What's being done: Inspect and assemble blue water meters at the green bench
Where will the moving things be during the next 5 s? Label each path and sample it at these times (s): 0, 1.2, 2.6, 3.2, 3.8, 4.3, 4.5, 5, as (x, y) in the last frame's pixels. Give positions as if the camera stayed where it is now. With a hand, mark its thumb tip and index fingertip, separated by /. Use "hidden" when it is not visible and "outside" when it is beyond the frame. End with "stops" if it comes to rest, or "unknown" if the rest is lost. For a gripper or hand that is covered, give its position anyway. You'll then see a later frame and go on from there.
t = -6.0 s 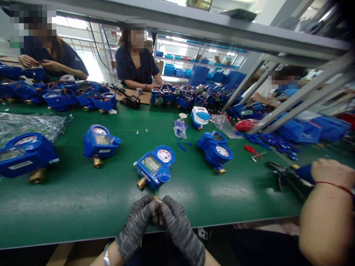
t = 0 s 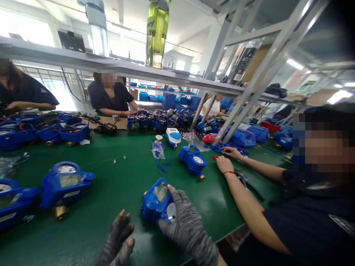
blue water meter with brass fittings: (160, 202) (116, 214) (116, 212) (119, 211) (120, 210) (117, 212) (113, 215) (112, 215)
left hand: (128, 231)/(122, 213) (105, 201)/(103, 191) (109, 199)/(105, 191) (111, 204)/(103, 191) (110, 204)/(104, 191) (108, 206)/(103, 190) (104, 206)/(102, 191) (98, 202)/(100, 191)
right hand: (161, 223)/(170, 189) (159, 173)/(159, 174) (128, 224)/(129, 212) (169, 173)/(169, 172) (172, 179)/(171, 180) (126, 206)/(124, 207) (112, 211)/(111, 214) (106, 220)/(104, 219)

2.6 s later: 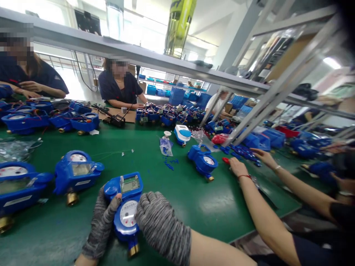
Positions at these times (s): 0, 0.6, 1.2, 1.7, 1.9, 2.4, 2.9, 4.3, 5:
left hand: (120, 191)/(115, 183) (122, 197)/(112, 182) (120, 197)/(113, 182) (119, 199)/(113, 181) (115, 198)/(112, 182) (109, 194)/(110, 183) stops
right hand: (137, 218)/(138, 206) (177, 170)/(177, 169) (180, 177)/(179, 177) (136, 201)/(135, 201) (123, 205)/(121, 207) (117, 212)/(114, 210) (118, 206)/(117, 208) (118, 212)/(117, 214) (115, 206)/(113, 209)

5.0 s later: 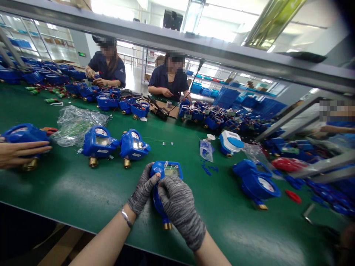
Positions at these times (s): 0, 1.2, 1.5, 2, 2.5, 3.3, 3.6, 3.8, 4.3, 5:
left hand: (159, 173)/(157, 164) (167, 194)/(151, 170) (169, 203)/(164, 180) (167, 204)/(166, 186) (167, 204)/(166, 186) (167, 203)/(166, 185) (167, 204)/(167, 186) (167, 204)/(166, 185) (162, 199)/(155, 177) (156, 178)/(155, 168)
right hand: (162, 183)/(159, 185) (213, 178)/(212, 176) (214, 176)/(213, 177) (207, 183)/(206, 184) (188, 183)/(186, 183) (187, 179)/(181, 180) (184, 180)/(182, 179) (183, 180)/(182, 179) (219, 179)/(217, 175) (211, 181)/(209, 181)

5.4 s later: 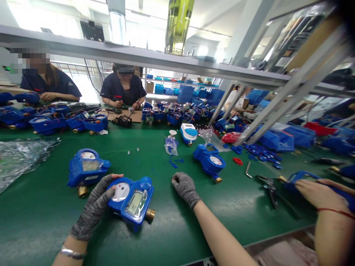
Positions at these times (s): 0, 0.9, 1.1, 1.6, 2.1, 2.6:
blue water meter with brass fittings: (130, 199) (128, 206) stops
left hand: (114, 186)/(116, 176) (120, 183)/(122, 176) stops
right hand: (175, 179)/(174, 180) (152, 211)/(150, 209) (154, 218)/(149, 215) (152, 210)/(151, 209) (154, 215)/(151, 214) (146, 210)/(145, 200)

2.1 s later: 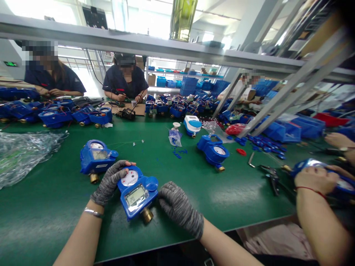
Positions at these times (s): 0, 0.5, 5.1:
right hand: (161, 199)/(157, 197) (154, 194)/(152, 186) unknown

